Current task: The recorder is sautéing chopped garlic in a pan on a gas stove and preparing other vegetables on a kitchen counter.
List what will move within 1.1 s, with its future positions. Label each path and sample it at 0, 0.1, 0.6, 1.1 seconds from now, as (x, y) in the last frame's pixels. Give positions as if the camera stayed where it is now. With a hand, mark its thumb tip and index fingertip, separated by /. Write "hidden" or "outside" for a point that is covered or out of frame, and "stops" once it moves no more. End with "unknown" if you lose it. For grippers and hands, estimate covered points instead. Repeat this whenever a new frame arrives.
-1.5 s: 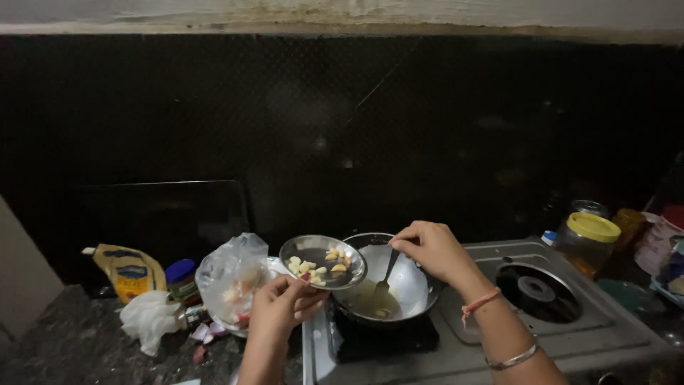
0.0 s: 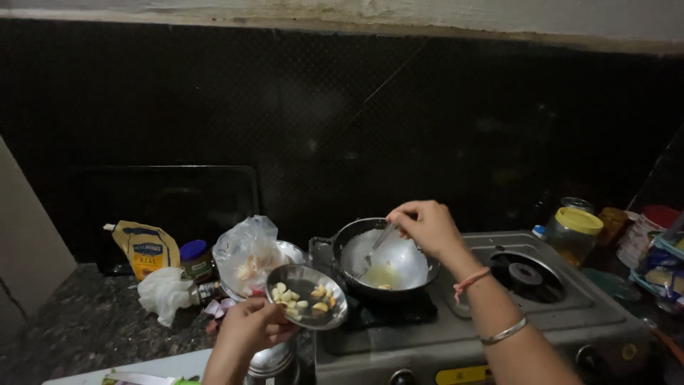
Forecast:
small steel plate with garlic: (307, 296) (314, 296) (326, 302) (337, 306)
metal fork: (376, 245) (379, 239) (402, 255) (385, 259)
left hand: (278, 306)/(284, 310) (285, 306)/(291, 308) (296, 311)/(304, 315) (308, 311)/(316, 318)
right hand: (391, 217)/(392, 220) (396, 211)/(394, 214) (399, 232)/(401, 232) (387, 231)/(388, 231)

